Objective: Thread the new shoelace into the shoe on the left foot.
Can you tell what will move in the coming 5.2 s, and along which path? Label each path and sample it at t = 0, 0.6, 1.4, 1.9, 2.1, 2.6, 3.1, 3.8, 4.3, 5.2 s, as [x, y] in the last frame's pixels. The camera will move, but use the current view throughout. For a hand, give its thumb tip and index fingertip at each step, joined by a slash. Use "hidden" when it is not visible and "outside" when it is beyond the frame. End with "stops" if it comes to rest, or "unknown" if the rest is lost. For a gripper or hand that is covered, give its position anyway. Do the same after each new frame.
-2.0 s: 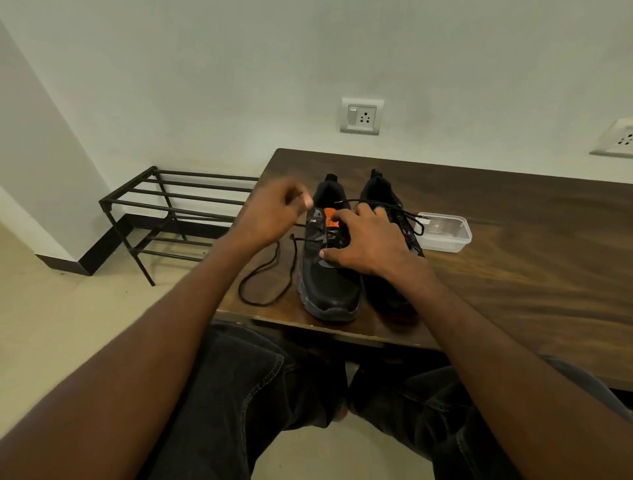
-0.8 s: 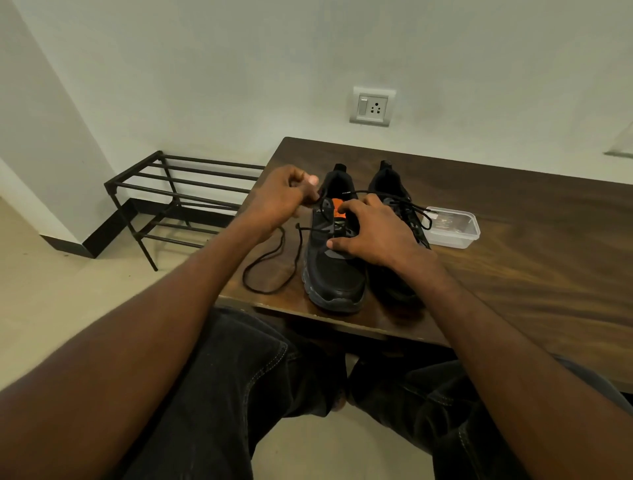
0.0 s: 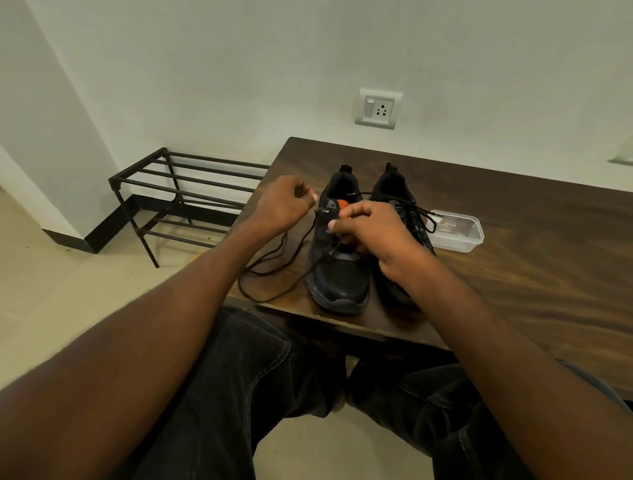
black shoelace: [328, 234] [345, 228] [347, 229] [344, 231] [342, 231] [340, 230] [346, 234] [350, 238] [347, 234] [359, 226]
left hand: [316, 194]/[311, 199] [367, 189]/[357, 209] [359, 222]/[358, 198] [346, 217]/[349, 214] [353, 206]/[354, 210] [339, 213]/[337, 220] [357, 216]/[354, 219] [352, 220]/[351, 223] [341, 216]/[355, 215] [329, 218]/[349, 217]
right hand: [330, 224]/[336, 219] [416, 164]/[413, 159] [411, 202]/[400, 201] [390, 209]/[380, 207] [370, 202]/[369, 199] [366, 227]/[345, 211] [370, 220]/[358, 211] [370, 221]/[358, 201] [369, 226]/[366, 230] [460, 180]/[460, 161]

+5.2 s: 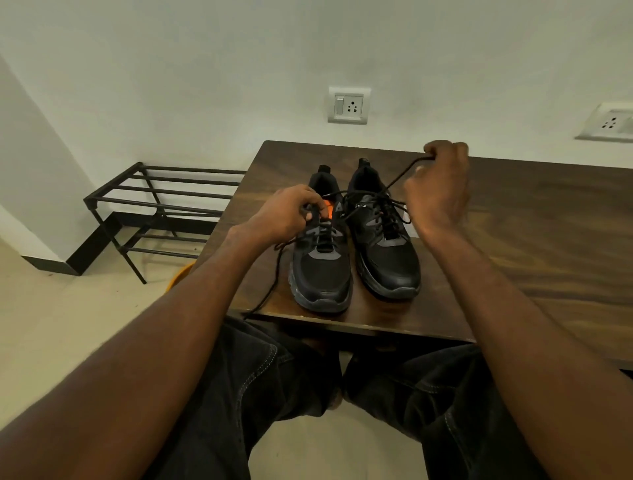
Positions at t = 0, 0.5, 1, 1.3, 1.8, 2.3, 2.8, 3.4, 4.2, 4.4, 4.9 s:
left hand: [305, 219]/[324, 215] [300, 218]/[323, 215] [302, 216]/[323, 217] [312, 219]/[319, 193] [313, 219]/[307, 224] [314, 169]/[310, 197] [327, 160]/[339, 178] [326, 176]/[326, 180] [330, 184]/[322, 189] [315, 183]/[318, 187] [313, 207]/[323, 198]
right hand: [426, 169]/[425, 151] [422, 178]/[416, 168] [388, 200]/[387, 196] [340, 220]/[339, 217] [356, 218]/[351, 221] [331, 189]/[324, 190] [386, 165]/[379, 162] [359, 183]/[360, 186] [334, 196]/[331, 193] [339, 202]/[342, 188] [334, 201]/[325, 196]

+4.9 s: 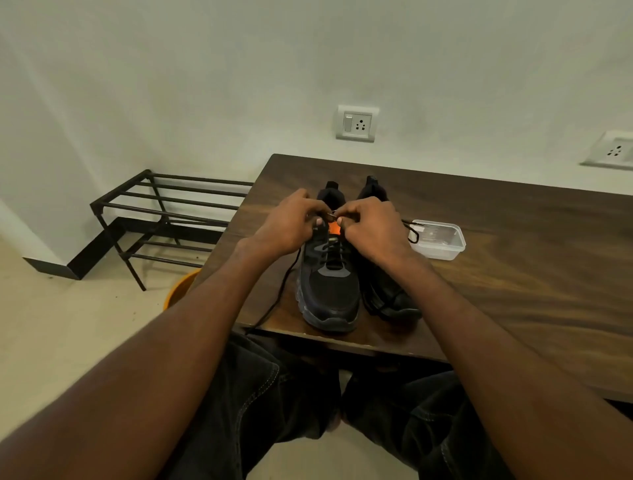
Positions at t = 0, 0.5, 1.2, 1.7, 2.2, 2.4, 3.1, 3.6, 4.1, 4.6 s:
left hand: [320, 223]/[329, 214] [331, 231]/[336, 224] [325, 229]/[337, 227] [315, 233]/[331, 221] [311, 228]/[322, 224] [311, 228]/[321, 225] [316, 237]/[316, 233] [320, 235]/[321, 231] [302, 201]/[299, 198] [280, 170]/[287, 177]
right hand: [341, 218]/[332, 212] [348, 219]/[340, 216] [348, 221]/[341, 217] [343, 222]/[338, 216] [330, 233]/[325, 227] [330, 235]/[326, 229] [333, 235]/[326, 228] [333, 237]/[319, 233] [335, 239]/[332, 216] [344, 244]/[330, 221]

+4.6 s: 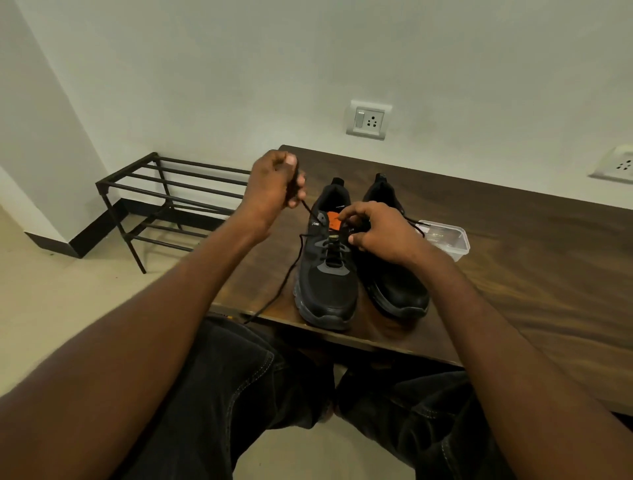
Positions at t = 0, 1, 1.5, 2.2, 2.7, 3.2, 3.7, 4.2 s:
black shoelace: [328, 236] [327, 238] [332, 243] [319, 233] [318, 242] [334, 237] [334, 245] [333, 244]
left hand: [293, 161]/[299, 168] [293, 185]/[295, 188] [318, 232]/[315, 231] [304, 220]/[308, 219] [299, 229]/[296, 224] [344, 184]/[345, 199] [347, 208]/[348, 210] [329, 200]/[332, 204]
right hand: [350, 239]/[338, 215] [340, 245]/[337, 217] [340, 245]/[340, 220] [325, 236]/[321, 217] [315, 231]/[324, 230] [384, 185]/[378, 180] [361, 198]/[362, 197] [354, 201]/[347, 200]

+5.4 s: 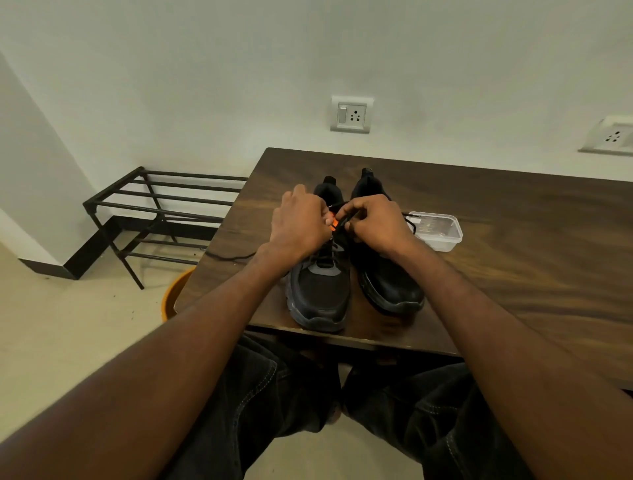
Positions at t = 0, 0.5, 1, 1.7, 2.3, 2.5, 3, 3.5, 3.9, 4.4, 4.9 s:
black shoelace: [326, 251] [328, 253] [330, 254] [334, 233] [335, 236] [332, 241] stops
left hand: [328, 222]/[328, 221] [331, 224]/[328, 220] [337, 227]/[334, 227] [307, 218]/[322, 212] [309, 221]/[324, 215] [309, 222]/[321, 209] [309, 229]/[308, 232] [311, 162]/[339, 199] [317, 197]/[322, 198] [319, 193]/[322, 199] [310, 220]/[318, 215]
right hand: [349, 223]/[338, 215] [346, 222]/[337, 217] [348, 222]/[337, 216] [429, 183]/[417, 181] [432, 185]/[422, 181] [366, 205]/[367, 193] [353, 229]/[344, 225] [335, 186]/[333, 186] [374, 209]/[372, 201] [330, 204]/[326, 199] [336, 214]/[331, 209]

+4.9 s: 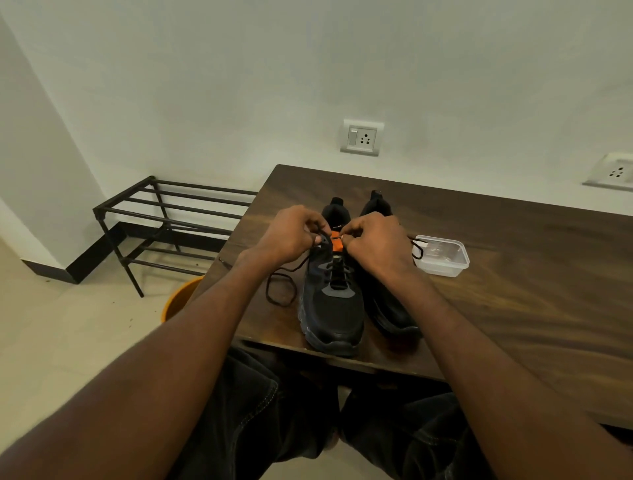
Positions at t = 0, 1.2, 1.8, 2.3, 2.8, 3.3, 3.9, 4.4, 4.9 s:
black shoelace: [336, 261] [335, 262] [327, 246] [328, 250] [321, 253] [328, 254] [339, 258] [339, 261] [338, 263]
left hand: [319, 239]/[327, 234] [317, 244]/[320, 237] [281, 175]/[290, 178] [302, 196]/[308, 199] [313, 239]/[312, 242] [280, 231]/[281, 230] [345, 216]/[348, 228] [350, 229]/[353, 233] [346, 234]/[347, 236]
right hand: [346, 234]/[340, 229] [338, 238]/[330, 237] [329, 255]/[332, 236] [326, 257]/[336, 236] [322, 254]/[323, 238] [329, 234]/[336, 228] [367, 216]/[369, 210] [372, 215]/[368, 212] [369, 220]/[368, 216]

